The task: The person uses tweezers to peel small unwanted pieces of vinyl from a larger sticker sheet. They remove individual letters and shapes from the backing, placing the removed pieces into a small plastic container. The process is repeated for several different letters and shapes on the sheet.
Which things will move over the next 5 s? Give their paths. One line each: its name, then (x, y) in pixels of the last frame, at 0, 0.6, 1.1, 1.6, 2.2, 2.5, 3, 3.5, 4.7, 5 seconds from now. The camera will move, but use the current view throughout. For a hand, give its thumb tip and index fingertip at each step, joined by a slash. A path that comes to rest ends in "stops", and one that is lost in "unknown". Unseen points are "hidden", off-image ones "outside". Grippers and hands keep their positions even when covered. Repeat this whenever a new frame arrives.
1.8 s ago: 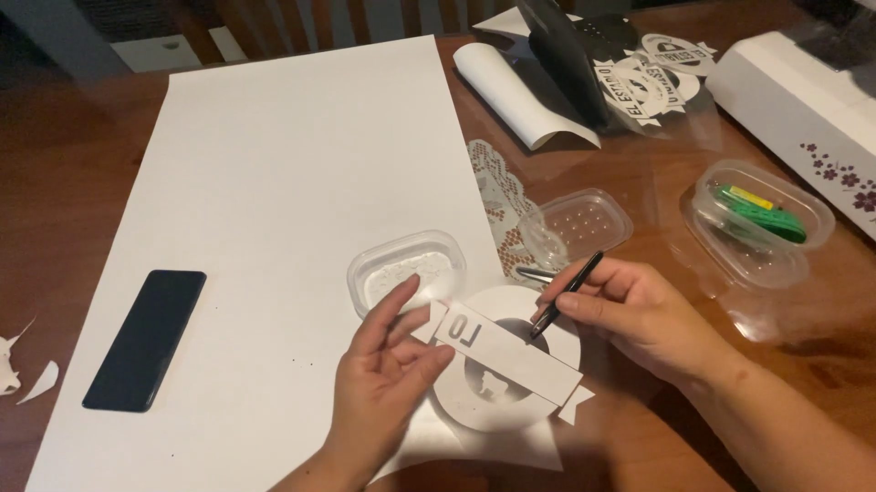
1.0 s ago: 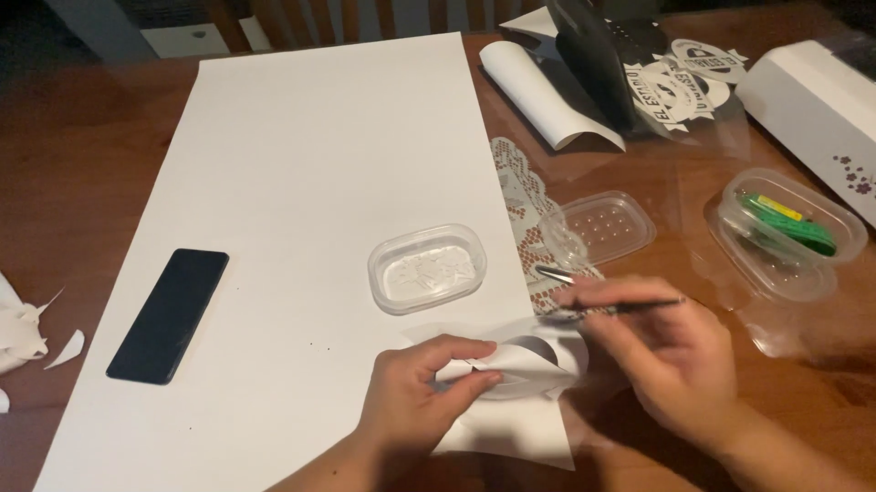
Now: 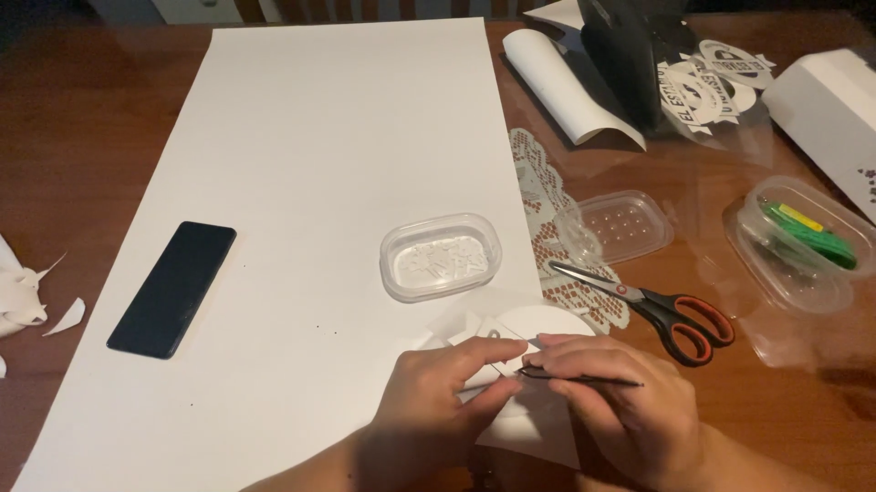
black tweezers: (578, 377) (594, 339) (583, 245) (544, 203) (600, 299) (598, 305) (587, 370) (571, 395) (613, 313) (563, 226)
white round vinyl decal on clear backing sheet: (515, 350) (531, 364) (538, 388) (528, 375) (513, 334) (517, 339) (509, 344) (504, 346) (511, 346) (532, 382)
left hand: (515, 382)/(521, 350) (516, 389)/(516, 322) (519, 406)/(534, 337) (513, 391)/(531, 337) (502, 363)/(498, 310) (498, 359)/(495, 322) (503, 366)/(497, 350) (500, 369)/(499, 364) (512, 380)/(509, 345) (530, 417)/(536, 380)
right hand: (554, 385)/(552, 364) (577, 344)/(574, 329) (566, 252)/(566, 241) (533, 209)/(526, 206) (594, 297)/(579, 307) (592, 304)/(576, 315) (560, 383)/(561, 350) (544, 404)/(543, 377) (596, 315)/(598, 302) (548, 236)/(548, 225)

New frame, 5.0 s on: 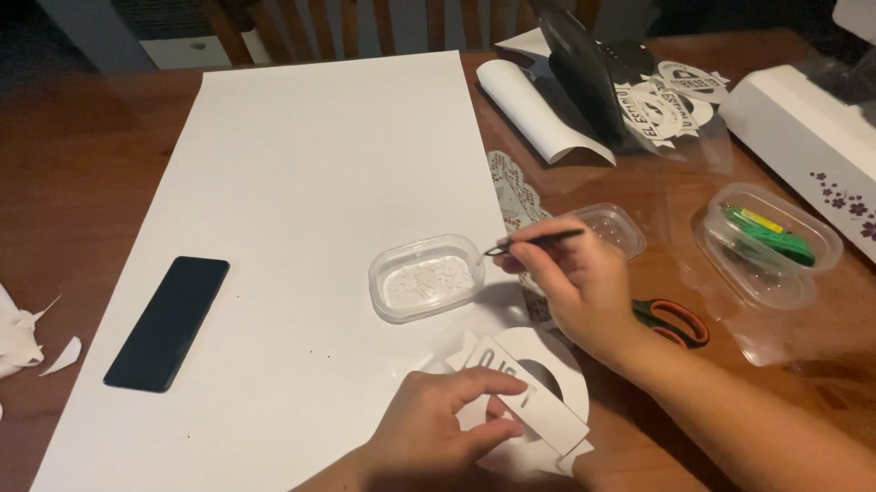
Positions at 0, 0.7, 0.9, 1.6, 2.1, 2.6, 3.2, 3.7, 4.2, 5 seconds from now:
black tweezers: (535, 242) (579, 255) (570, 317) (573, 309) (566, 327) (576, 307) (605, 271) (556, 330) (580, 387) (564, 403)
white round vinyl decal on clear backing sheet: (517, 392) (480, 339) (482, 341) (480, 284) (471, 320) (479, 300) (546, 280) (505, 277) (500, 302) (509, 344)
left hand: (517, 426)/(521, 390) (479, 369)/(475, 335) (479, 368)/(472, 330) (483, 375)/(456, 297) (472, 367)/(459, 312) (471, 365)/(385, 256) (379, 362)/(351, 252) (463, 358)/(442, 293) (457, 348)/(446, 313) (494, 385)/(483, 382)
right hand: (522, 252)/(522, 241) (579, 249)/(556, 247) (567, 320)/(553, 317) (570, 316)/(559, 302) (562, 333)/(551, 325) (573, 310)/(560, 304) (609, 269)/(595, 258) (561, 337)/(542, 319) (570, 423)/(558, 429) (530, 414)/(532, 388)

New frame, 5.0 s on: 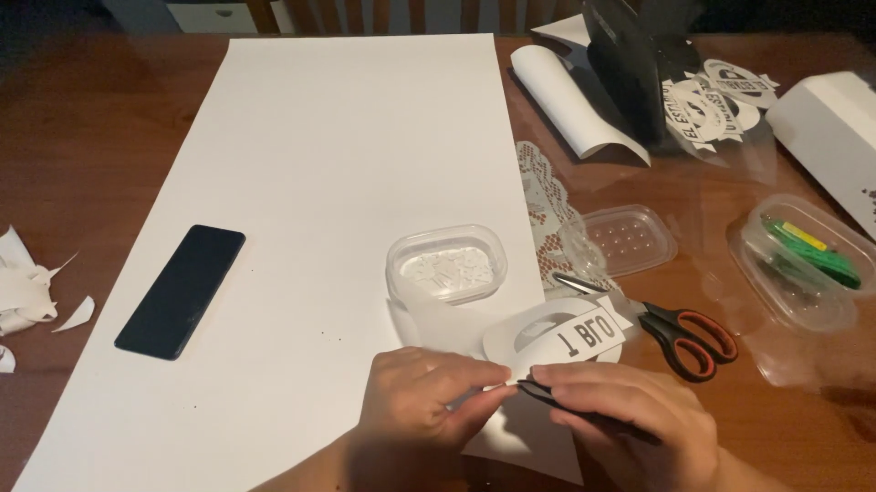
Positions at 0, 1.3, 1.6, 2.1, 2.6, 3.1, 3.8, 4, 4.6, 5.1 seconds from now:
black tweezers: (589, 411) (590, 405) (592, 397) (598, 400) (593, 399) (607, 370) (572, 226) (487, 220) (734, 193) (621, 398)
white round vinyl decal on clear backing sheet: (534, 344) (538, 352) (538, 351) (542, 349) (542, 346) (558, 340) (589, 399) (585, 408) (547, 325) (556, 336)
left hand: (514, 385)/(503, 381) (516, 389)/(508, 386) (517, 390)/(508, 388) (521, 390)/(509, 383) (523, 388)/(511, 381) (517, 388)/(516, 379) (541, 437)/(542, 421) (533, 443)/(534, 423) (494, 374)/(485, 319) (503, 377)/(495, 353)
right hand: (551, 419)/(556, 393) (558, 408)/(560, 391) (558, 400)/(562, 386) (558, 403)/(564, 387) (563, 402)/(562, 386) (574, 374)/(578, 356) (551, 232)/(553, 221) (476, 234)/(476, 234) (717, 200)/(715, 183) (582, 405)/(582, 372)

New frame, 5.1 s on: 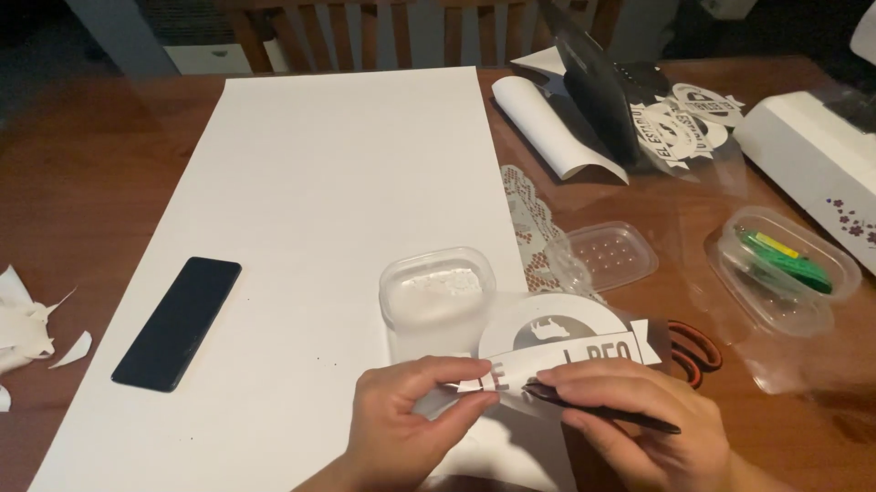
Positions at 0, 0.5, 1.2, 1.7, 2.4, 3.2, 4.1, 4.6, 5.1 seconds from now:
black tweezers: (602, 410) (589, 422) (655, 270) (660, 276) (610, 376) (580, 410) (574, 428) stops
white round vinyl decal on clear backing sheet: (539, 353) (536, 358) (550, 362) (546, 358) (529, 351) (522, 354) stops
left hand: (492, 395)/(483, 372) (501, 403)/(492, 391) (469, 384)/(380, 274) (494, 395)/(475, 329) (489, 390)/(489, 356) (495, 394)/(492, 381) (494, 391)/(493, 391) stops
right hand: (567, 419)/(564, 387) (550, 425)/(553, 401) (596, 312)/(649, 294) (593, 306)/(656, 303) (588, 383)/(577, 354) (546, 410)/(544, 382) (537, 420)/(537, 405) (536, 422)/(538, 406) (543, 420)/(539, 407)

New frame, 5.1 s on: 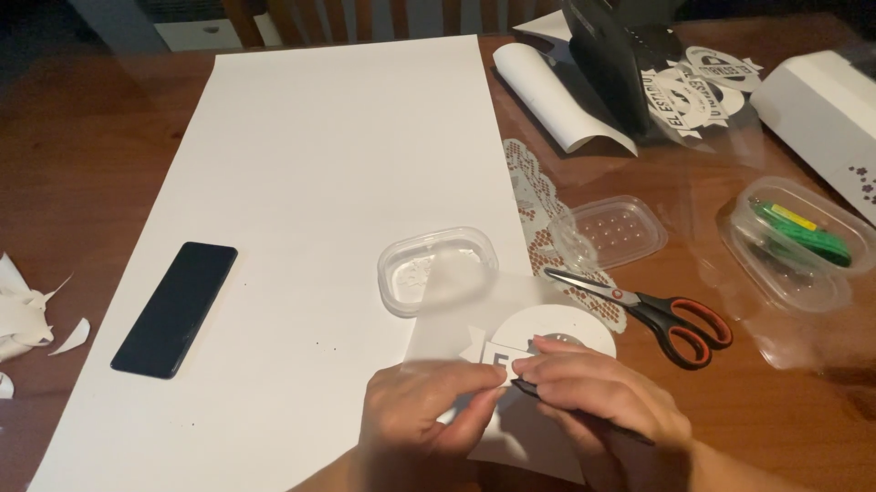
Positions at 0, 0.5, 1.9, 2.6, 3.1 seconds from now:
black tweezers: (582, 413) (581, 415) (647, 325) (599, 228) (572, 176)
white round vinyl decal on clear backing sheet: (527, 342) (525, 341) (530, 333) (391, 235) (416, 246)
left hand: (495, 378)/(497, 378) (493, 379)/(495, 380) (494, 378)/(494, 366) (352, 298)/(314, 276) (372, 302)/(342, 264)
right hand: (545, 405)/(540, 392) (535, 408)/(538, 394) (614, 324)/(610, 311) (496, 267)/(497, 257) (550, 184)/(550, 174)

